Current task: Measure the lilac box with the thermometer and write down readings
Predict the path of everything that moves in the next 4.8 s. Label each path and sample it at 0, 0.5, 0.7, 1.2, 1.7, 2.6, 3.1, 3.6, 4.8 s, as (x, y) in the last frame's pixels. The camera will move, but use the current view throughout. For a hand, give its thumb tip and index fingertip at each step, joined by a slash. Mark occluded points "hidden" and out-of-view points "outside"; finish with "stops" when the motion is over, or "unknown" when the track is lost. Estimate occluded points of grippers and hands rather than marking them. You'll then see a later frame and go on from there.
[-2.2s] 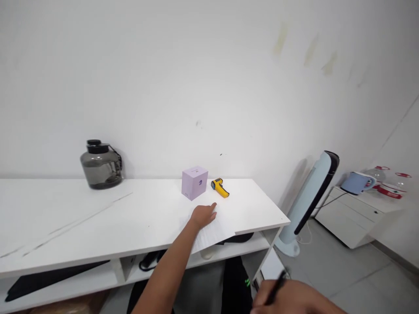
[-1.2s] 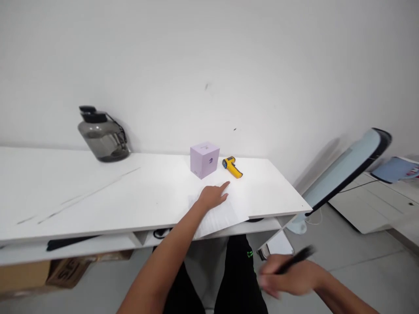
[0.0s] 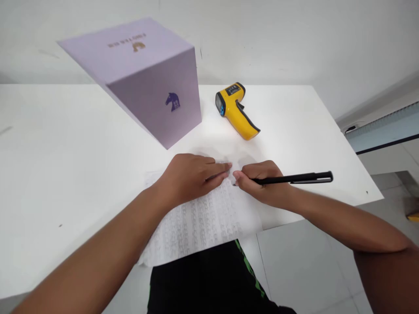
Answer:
black pen: (285, 180) (291, 180) (291, 181) (291, 182) (292, 180) (290, 178) (287, 172) (272, 159) (274, 150)
left hand: (225, 173)/(227, 167) (225, 172)/(227, 168) (225, 171)/(227, 169) (223, 171)/(227, 168) (224, 171)/(227, 168) (224, 172)/(229, 168) (223, 172)/(228, 168) (234, 178)/(226, 160) (220, 158)/(219, 156)
right hand: (234, 174)/(262, 189) (230, 176)/(250, 192) (230, 176)/(254, 193) (231, 179)/(261, 193) (233, 175)/(264, 190) (233, 174)/(263, 189) (232, 174)/(258, 190) (243, 150)/(236, 162) (291, 117)/(252, 158)

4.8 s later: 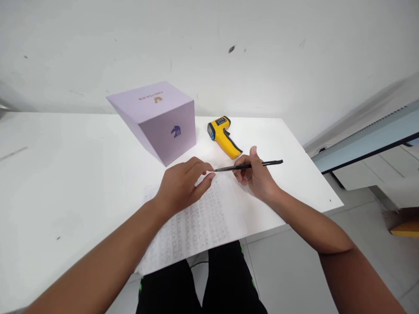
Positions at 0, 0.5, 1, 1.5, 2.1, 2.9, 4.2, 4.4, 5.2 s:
black pen: (249, 166) (248, 167) (247, 168) (247, 170) (250, 168) (229, 150) (241, 151) (250, 171) (249, 184)
left hand: (210, 173)/(210, 171) (210, 173)/(211, 173) (212, 176)/(213, 176) (212, 167)/(207, 181) (208, 166)/(210, 178) (195, 156)/(195, 167) (214, 168)/(211, 177) (218, 175)/(215, 179) (210, 167)/(209, 176)
right hand: (256, 143)/(235, 172) (257, 143)/(235, 173) (231, 155)/(231, 176) (229, 161)/(232, 179) (235, 156)/(235, 176) (272, 128)/(250, 158) (265, 138)/(227, 156) (225, 172)/(217, 175) (216, 188)/(237, 197)

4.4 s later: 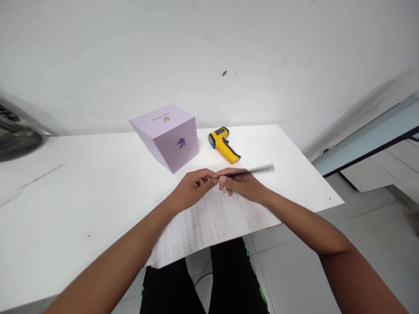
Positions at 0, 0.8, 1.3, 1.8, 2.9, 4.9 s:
black pen: (245, 172) (237, 188) (237, 187) (236, 185) (238, 181) (192, 241)
yellow infrared thermometer: (223, 144) (223, 144) (223, 144) (223, 144) (223, 144) (186, 156)
left hand: (219, 178)/(217, 182) (212, 171)/(211, 179) (213, 174)/(213, 181) stops
right hand: (223, 174)/(217, 178) (218, 190)/(237, 197) (219, 190)/(238, 197) (218, 190)/(235, 200) (219, 182)/(229, 197) (181, 176)/(184, 162)

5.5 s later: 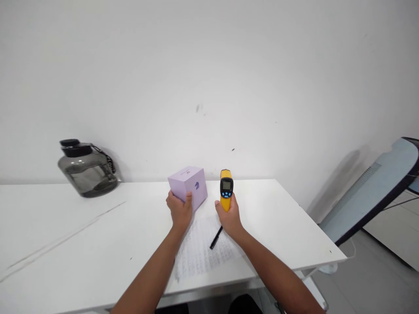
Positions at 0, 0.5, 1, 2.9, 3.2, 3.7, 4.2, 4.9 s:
black pen: (217, 236) (217, 236) (217, 236) (241, 220) (241, 219) (242, 220) (244, 219) (218, 234)
lilac box with horse logo: (189, 188) (186, 187) (187, 187) (195, 183) stops
left hand: (189, 191)/(174, 189) (186, 190)/(173, 190) (187, 190)/(173, 189) (201, 198)/(178, 185) (203, 200)/(177, 185) (204, 199)/(177, 185) (204, 200)/(176, 185) (201, 199)/(178, 184)
right hand: (215, 201)/(219, 195) (215, 200)/(220, 187) (226, 198)/(230, 190) (228, 222)/(232, 234) (229, 223)/(233, 234) (229, 222)/(233, 233) (230, 220)/(236, 233) (231, 213)/(223, 202)

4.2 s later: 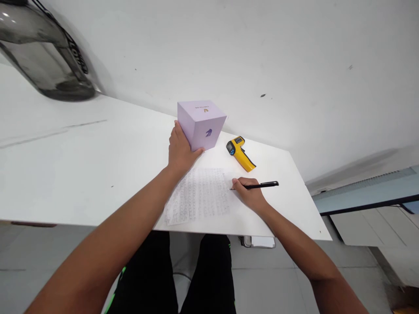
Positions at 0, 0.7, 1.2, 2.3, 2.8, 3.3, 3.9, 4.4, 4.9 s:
black pen: (256, 186) (218, 189) stops
yellow infrared thermometer: (240, 153) (240, 153) (241, 147) (227, 151) (244, 147) (246, 147) (243, 147) (250, 142) (244, 152)
lilac box with horse logo: (201, 125) (202, 127) (208, 134) (204, 134) (203, 133) stops
left hand: (207, 149)/(175, 121) (203, 147)/(178, 121) (205, 143)/(187, 126) (205, 147)/(188, 127) unknown
right hand: (233, 180)/(235, 193) (233, 172)/(227, 159) (235, 154)/(240, 151) (208, 163)/(214, 160) (224, 157)/(230, 150) (226, 158)/(233, 148) (224, 159)/(231, 149) (243, 150)/(245, 148) (240, 158)/(246, 153)

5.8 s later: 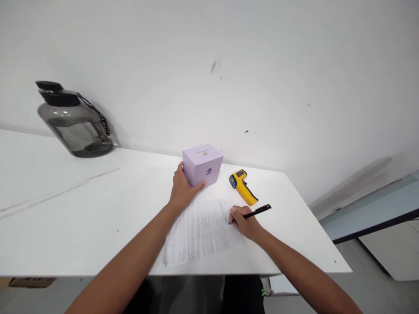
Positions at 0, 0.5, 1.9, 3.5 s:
black pen: (252, 214) (246, 213) (248, 213) (207, 211)
yellow infrared thermometer: (242, 186) (242, 186) (242, 186) (235, 180)
right hand: (229, 207)/(230, 223) (221, 215)/(232, 228) (224, 213)/(239, 224) (230, 186)/(244, 176)

